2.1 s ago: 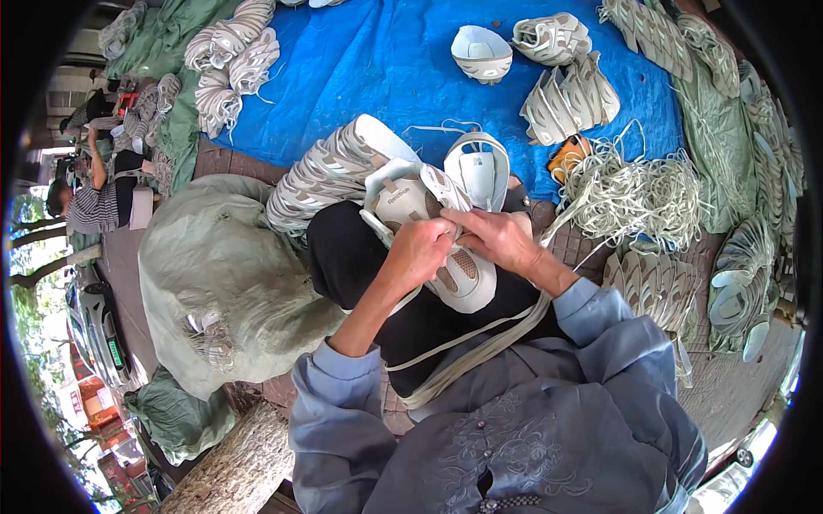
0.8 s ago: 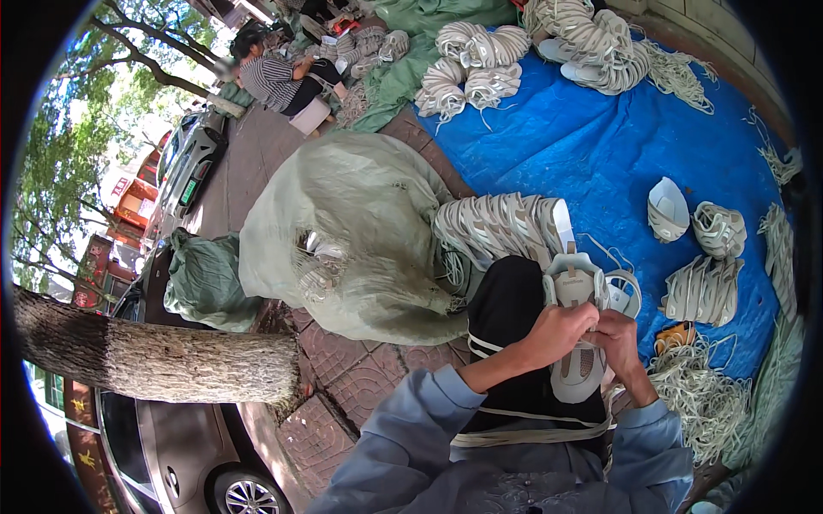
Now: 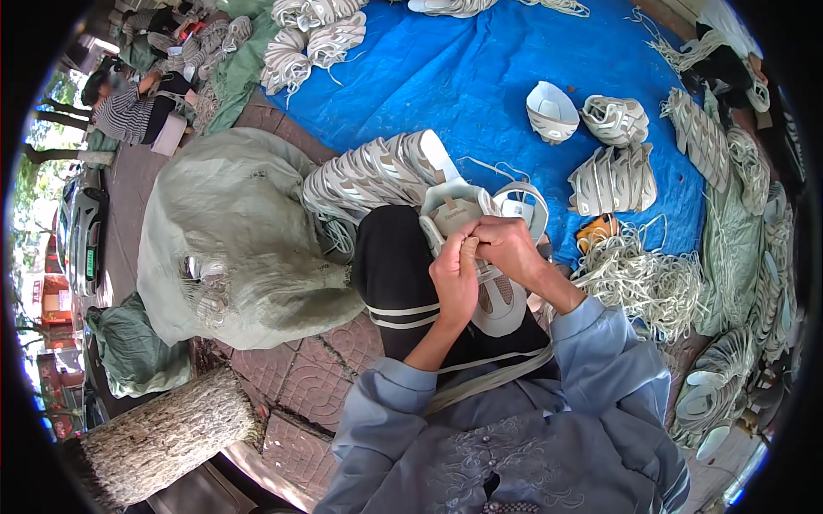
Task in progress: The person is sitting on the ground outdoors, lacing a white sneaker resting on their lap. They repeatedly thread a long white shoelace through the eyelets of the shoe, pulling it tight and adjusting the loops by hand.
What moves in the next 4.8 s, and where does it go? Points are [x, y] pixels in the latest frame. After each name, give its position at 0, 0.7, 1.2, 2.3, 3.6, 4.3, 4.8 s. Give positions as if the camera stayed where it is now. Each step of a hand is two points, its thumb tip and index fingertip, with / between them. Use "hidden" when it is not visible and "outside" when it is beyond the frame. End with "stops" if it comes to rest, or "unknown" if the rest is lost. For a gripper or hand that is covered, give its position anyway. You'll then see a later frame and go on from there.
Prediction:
long white shoelace: [481, 267] [354, 153] [464, 252] [474, 172] [481, 256] [493, 224] [511, 215]
left hand: [469, 239]/[473, 227] outside [476, 296]/[489, 274] [489, 217]/[494, 223] [467, 274]/[466, 271] [466, 273]/[466, 271] [469, 280]/[475, 268]
right hand: [471, 250]/[469, 240] [452, 281]/[422, 244] [445, 210]/[446, 226] [443, 55]/[446, 70] [493, 240]/[491, 237] [516, 175]/[520, 175] [560, 145]/[564, 148]

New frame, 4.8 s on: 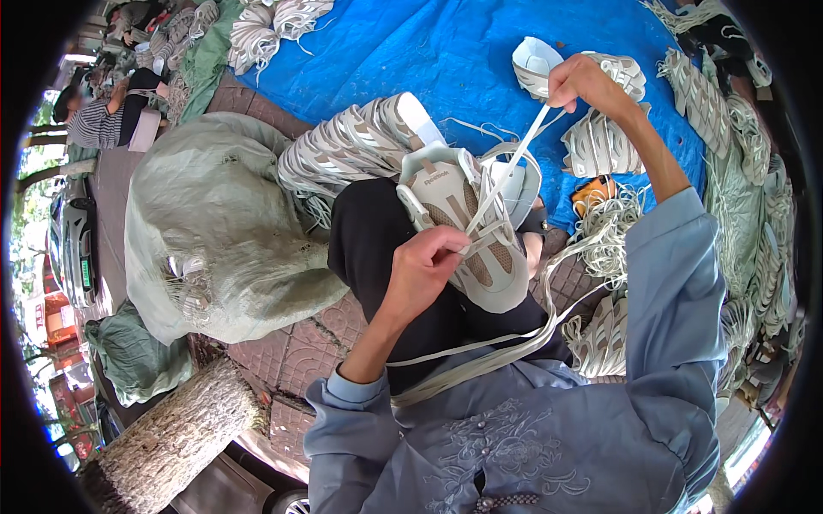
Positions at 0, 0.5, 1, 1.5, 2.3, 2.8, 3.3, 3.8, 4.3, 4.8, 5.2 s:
long white shoelace: [500, 182] [488, 189] [503, 190] [484, 194] [470, 236] [463, 238] [478, 233] [478, 245] [450, 210] [427, 202] [376, 209]
left hand: [456, 257]/[462, 243] [440, 264]/[448, 250] [447, 248]/[460, 238] [437, 216]/[453, 209] [494, 183]/[479, 178] [463, 143]/[465, 143] [474, 166]/[466, 149] [480, 188]/[481, 182] [382, 130]/[399, 117] [340, 140]/[356, 126] [211, 166]/[216, 154]
right hand: [553, 103]/[558, 107] [528, 123]/[536, 125] [577, 89]/[591, 99] [517, 142]/[519, 135] [507, 251]/[510, 248] [508, 262]/[502, 249] [506, 277]/[499, 267] [500, 279]/[492, 268] [516, 250]/[509, 235] [515, 240]/[512, 231] [494, 243]/[492, 237]

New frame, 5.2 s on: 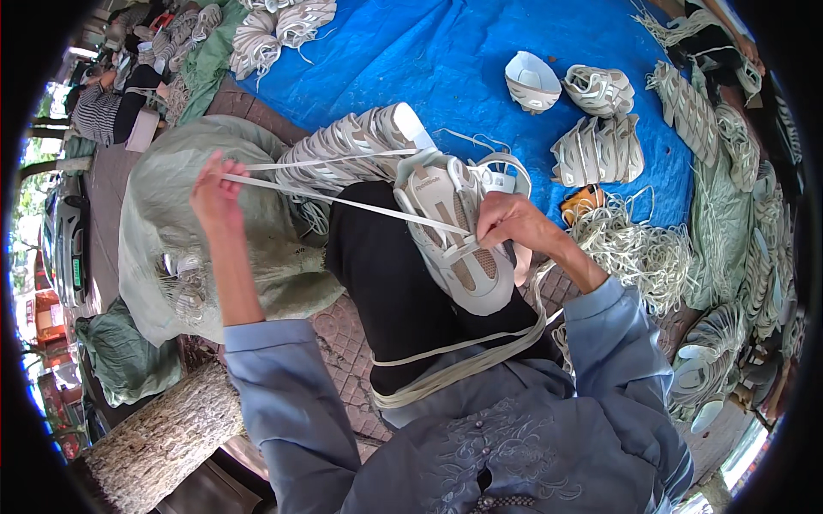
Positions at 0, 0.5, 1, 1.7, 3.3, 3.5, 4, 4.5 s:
long white shoelace: [373, 209] [349, 168] [358, 98] [427, 189] [405, 252] [444, 239] [437, 256] [441, 253]
left hand: [214, 162]/[219, 152] [198, 97]/[206, 86] [294, 1]/outside [274, 95]/[278, 86] [129, 336]/[130, 331] [262, 267]/[265, 257] [427, 256]/[427, 254] [437, 276]/[439, 262]
right hand: [485, 245]/[484, 239] [459, 215]/[444, 174] [430, 201]/[430, 190] [503, 126]/[485, 110] [769, 112]/[770, 110] [614, 122]/[600, 135] [443, 234]/[452, 246] [446, 250]/[460, 262]

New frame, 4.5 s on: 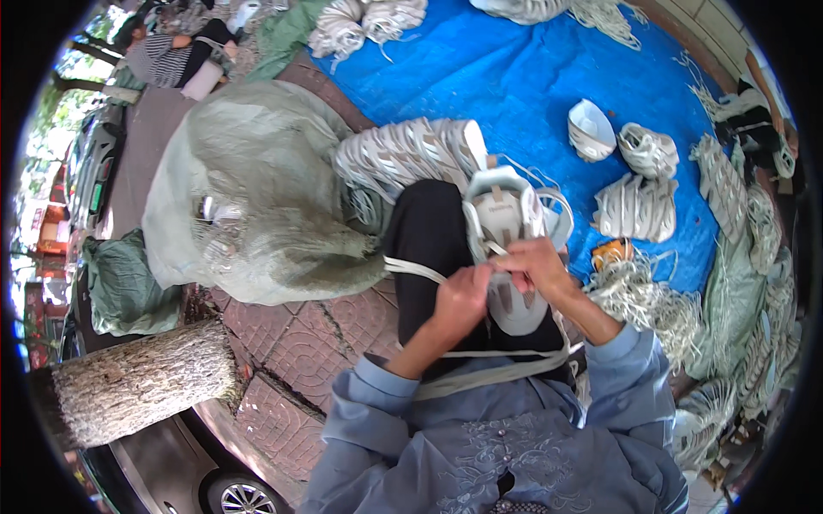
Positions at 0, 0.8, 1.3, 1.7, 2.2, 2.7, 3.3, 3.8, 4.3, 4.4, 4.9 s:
long white shoelace: [492, 262] [500, 270] [499, 275] [498, 265] [506, 271] [512, 271] [514, 274] [510, 270] [498, 260] [489, 251] [491, 257]
left hand: [482, 283]/[489, 270] [484, 263]/[485, 267] [476, 269]/[473, 268] [480, 256]/[475, 255] [493, 261]/[494, 255] [507, 259]/[511, 255] [511, 258]/[514, 258] [494, 257]/[495, 256] [484, 266]/[493, 269] [469, 252]/[478, 255] [208, 217]/[210, 209]
right hand: [500, 260]/[508, 274] [519, 267]/[517, 260] [518, 258]/[516, 254] [519, 263]/[520, 257] [531, 268]/[535, 268] [533, 270]/[536, 270] [525, 269]/[533, 270] [520, 271]/[524, 265] [472, 292]/[478, 288] [487, 280]/[488, 277] [704, 195]/[702, 189]

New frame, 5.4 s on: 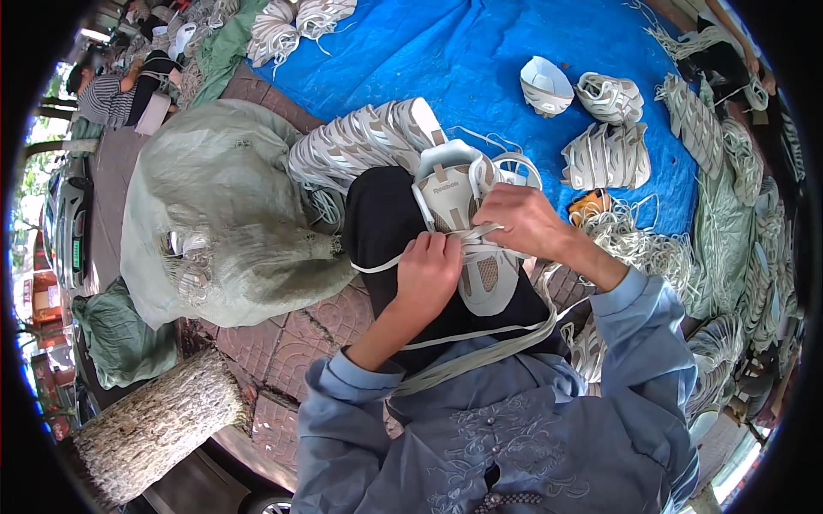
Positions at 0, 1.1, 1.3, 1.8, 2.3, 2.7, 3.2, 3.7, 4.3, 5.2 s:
long white shoelace: [473, 235] [494, 223] [487, 228] [465, 239] [464, 231] [468, 229] [472, 228] [434, 237] [446, 241] [465, 232]
left hand: [453, 252]/[453, 244] [445, 250]/[447, 238] [444, 252]/[447, 236] [431, 230]/[432, 222] [403, 212]/[404, 206] [407, 215]/[408, 210] [401, 216]/[404, 212] [263, 248]/[266, 241] [234, 272]/[229, 279] [205, 259]/[206, 254]
right hand: [495, 229]/[489, 220] [564, 134]/[567, 135] [581, 128]/[584, 131] [503, 246]/[500, 233] [508, 219]/[513, 215] [512, 209]/[502, 200] [525, 237]/[527, 242] [499, 235]/[504, 230] [553, 200]/[546, 194] [647, 76]/[638, 69]

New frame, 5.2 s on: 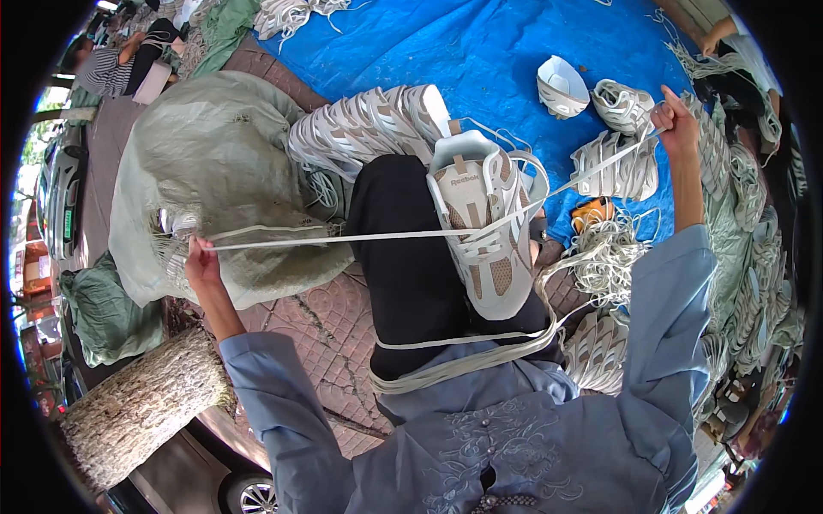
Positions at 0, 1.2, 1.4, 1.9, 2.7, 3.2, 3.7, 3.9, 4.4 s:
long white shoelace: [469, 233] [468, 239] [464, 235] [463, 246] [472, 248] [493, 239] [491, 238] [497, 226] [472, 239]
left hand: [192, 242]/[194, 236] [187, 276]/[189, 262] [387, 222]/[385, 219] [443, 236]/[443, 238] [455, 245]/[453, 245] [486, 220]/[483, 218] [486, 217]/[486, 217] [492, 217]/[488, 218] [439, 250]/[444, 253]
right hand: [668, 92]/[659, 83] [730, 146]/[723, 132] [538, 182]/[529, 185] [478, 245]/[475, 241] [496, 242]/[490, 234] [514, 225]/[515, 222] [508, 227]/[511, 225] [507, 223]/[509, 217] [504, 229]/[506, 219]

